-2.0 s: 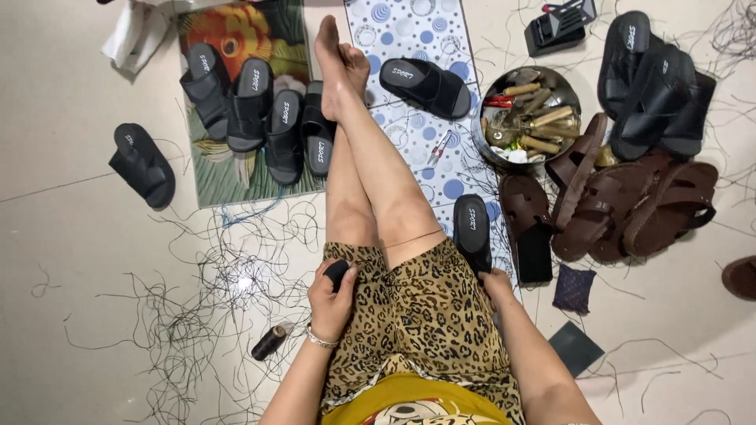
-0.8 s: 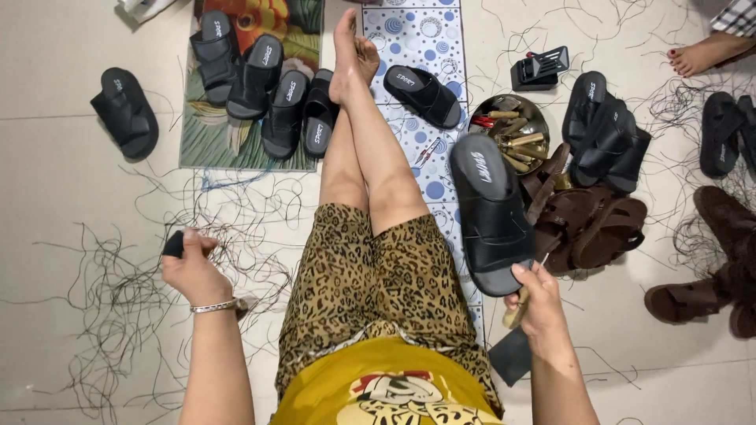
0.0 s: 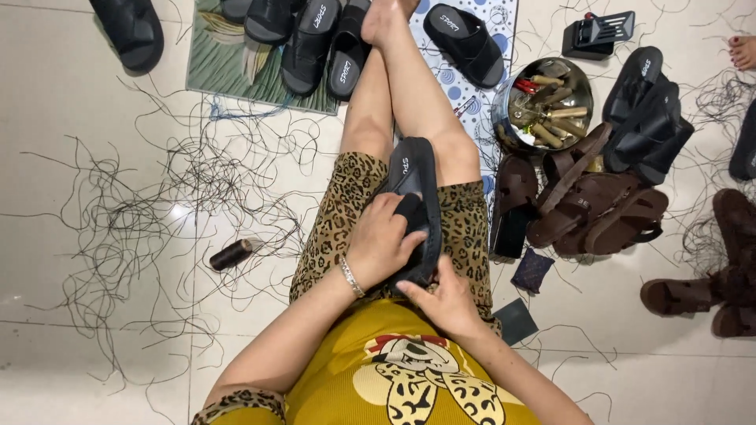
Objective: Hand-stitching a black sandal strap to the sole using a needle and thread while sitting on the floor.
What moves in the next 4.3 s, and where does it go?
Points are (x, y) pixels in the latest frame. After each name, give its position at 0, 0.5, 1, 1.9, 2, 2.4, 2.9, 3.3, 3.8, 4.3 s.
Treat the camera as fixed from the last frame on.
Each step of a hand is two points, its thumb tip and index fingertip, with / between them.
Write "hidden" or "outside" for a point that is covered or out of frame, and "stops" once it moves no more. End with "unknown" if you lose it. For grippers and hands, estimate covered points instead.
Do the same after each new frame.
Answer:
black SPORT slide sandal: (412, 215) (417, 216) (415, 204) (419, 202) (417, 199) (426, 209) (425, 191) stops
wooden-handled stitching awl: (515, 264) (485, 249) (470, 234) (462, 240) (461, 240) (464, 240) (467, 239) (465, 239) (464, 236) (459, 230)
left hand: (427, 233)/(404, 226) (427, 240)/(404, 235) (413, 233)/(385, 242) (218, 176)/(220, 183) (245, 193)/(225, 195) (422, 230)/(426, 195) (436, 263)/(423, 189) (436, 265)/(422, 201) (442, 262)/(424, 191) (439, 264)/(422, 213)
right hand: (395, 285)/(428, 276) (462, 241)/(460, 229) (448, 228)/(456, 234) (444, 240)/(456, 200) (435, 242)/(456, 197) (429, 271)/(451, 224) (480, 258)/(456, 233) (489, 251)/(454, 232) (495, 251)/(457, 228) (472, 237)/(454, 233)

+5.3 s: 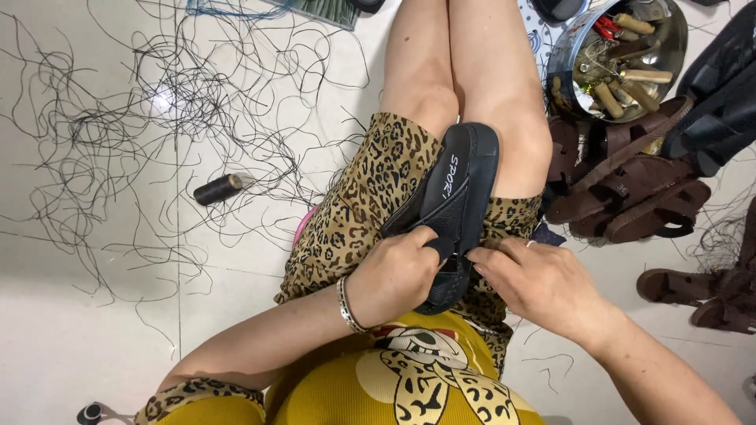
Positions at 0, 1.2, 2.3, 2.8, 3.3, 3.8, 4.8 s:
wooden-handled stitching awl: (482, 259) (567, 273) hidden hidden outside (520, 276) (512, 252)
black stitching thread: hidden (511, 246) (504, 246) (449, 253) (374, 244) (356, 200) (318, 223)
left hand: (449, 266)/(431, 267) (435, 263)/(469, 220) (420, 201)/(415, 209) (451, 271)/(467, 237) (369, 251)/(355, 257) (239, 117)/(266, 135) (227, 166)/(213, 178)
right hand: (484, 264)/(475, 255) (546, 290)/(540, 237) (564, 279)/(554, 284) (459, 275)/(456, 260) (712, 239)/(713, 227) (494, 264)/(486, 268) (520, 273)/(499, 242)

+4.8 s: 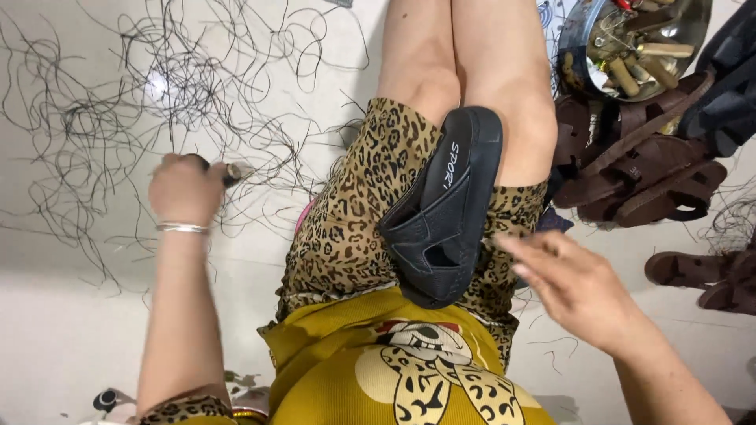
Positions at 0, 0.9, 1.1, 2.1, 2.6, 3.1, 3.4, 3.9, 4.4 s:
wooden-handled stitching awl: (517, 246) (494, 242) (487, 243) (492, 247) (506, 248) (547, 263) (524, 255) (485, 271) (501, 268)
black stitching thread: (319, 214) hidden hidden (479, 265) (457, 242) (497, 246) (488, 246) (464, 254) (531, 237)
left hand: (224, 157)/(210, 169) (454, 221)/(442, 223) (454, 218)/(455, 212) (469, 285)/(454, 288) (443, 247)/(433, 247) (455, 249)/(454, 233) (445, 218)/(425, 227) (452, 243)/(456, 209) (374, 243)/(373, 250)
right hand: (526, 267)/(504, 235) (520, 261)/(486, 236) (503, 255)/(488, 235) (495, 247)/(491, 250) (525, 256)/(484, 234) (527, 264)/(520, 253) (516, 263)/(509, 248) (468, 260)/(462, 245) (720, 214)/(713, 194)

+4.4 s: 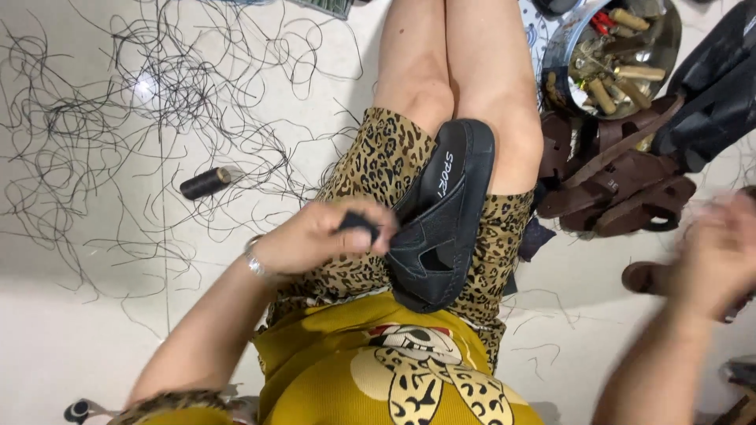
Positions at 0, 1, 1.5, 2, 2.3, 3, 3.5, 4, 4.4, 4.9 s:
black SPORT slide sandal: (442, 217) (442, 217) (442, 217) (434, 209) (438, 212) (446, 212) (445, 216) (448, 227) (442, 234) (436, 244)
wooden-handled stitching awl: (492, 268) (532, 257) (491, 241) (488, 244) (477, 244) (484, 246) (554, 226) (546, 279) (519, 291) (555, 257)
black stitching thread: (520, 237) (470, 241) hidden hidden hidden (463, 253) (496, 227) (497, 245) (480, 247) (527, 225)
left hand: (366, 244)/(365, 252) (437, 277)/(425, 261) (353, 181)/(329, 202) (434, 226)/(419, 223) (434, 222)/(415, 222) (450, 282)/(451, 279) (431, 243)/(419, 244) (438, 250)/(426, 252) (436, 250)/(425, 252) (394, 235)/(389, 230)
right hand: (700, 212)/(693, 193) (495, 262)/(488, 248) (504, 263)/(472, 238) (517, 266)/(477, 235) (494, 255)/(474, 236) (488, 259)/(474, 243) (568, 249)/(524, 217) (534, 248)/(525, 246) (511, 256)/(497, 261) (584, 210)/(586, 214)

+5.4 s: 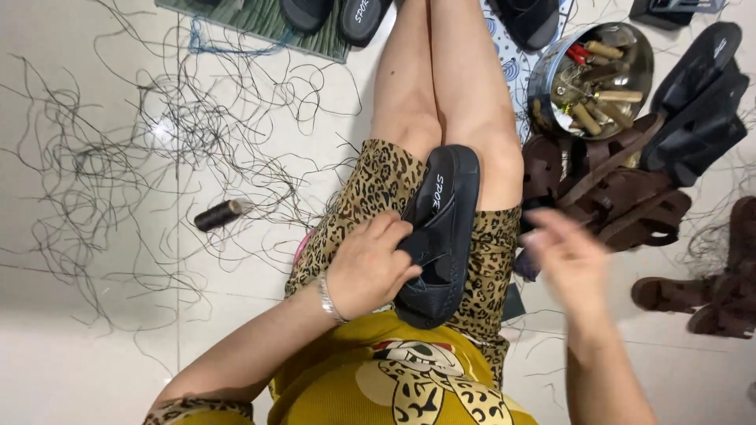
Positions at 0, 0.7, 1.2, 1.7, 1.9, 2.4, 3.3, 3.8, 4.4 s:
wooden-handled stitching awl: (532, 277) (497, 286) (509, 254) (544, 262) (527, 261) (492, 261) (475, 255) (475, 261) (484, 251)
black stitching thread: (496, 240) (456, 253) (468, 240) (485, 238) hidden hidden hidden hidden (440, 255)
left hand: (416, 270)/(388, 271) (443, 312)/(412, 306) (438, 284)/(415, 282) (378, 290)/(359, 296) (229, 250)/(226, 256) (429, 253)/(405, 245) (431, 240)/(416, 243) (442, 286)/(434, 285) (433, 267)/(424, 266)
right hand: (539, 244)/(545, 219) (496, 248)/(486, 257) (488, 234)/(482, 247) (505, 265)/(513, 229) (551, 254)/(551, 209) (511, 280)/(468, 256) (490, 266)/(468, 250) (485, 270)/(477, 248) (488, 258)/(468, 248)

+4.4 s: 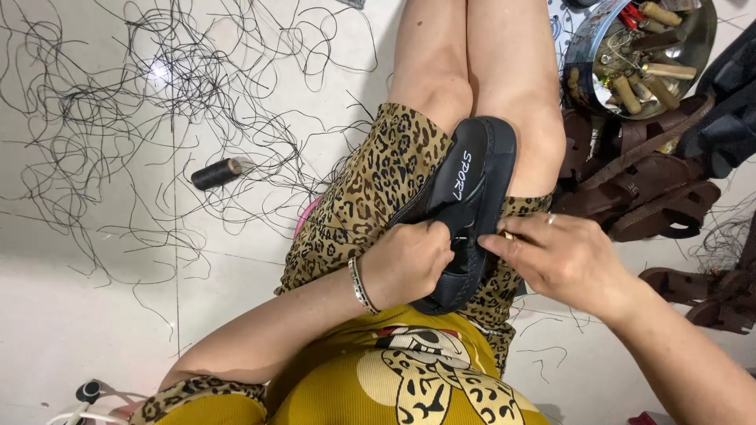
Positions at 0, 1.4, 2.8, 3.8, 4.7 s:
wooden-handled stitching awl: (507, 240) (544, 233) hidden (521, 263) (529, 239)
black stitching thread: (458, 238) (502, 218) (572, 254) (498, 229) (482, 227)
left hand: (448, 251)/(439, 249) (462, 227)/(448, 230) (364, 206)/(338, 216) (451, 262)/(421, 272) (443, 222)/(444, 236)
right hand: (510, 247)/(491, 235) (520, 231)/(513, 222) outside (524, 223)/(514, 234) (529, 254)/(507, 234)

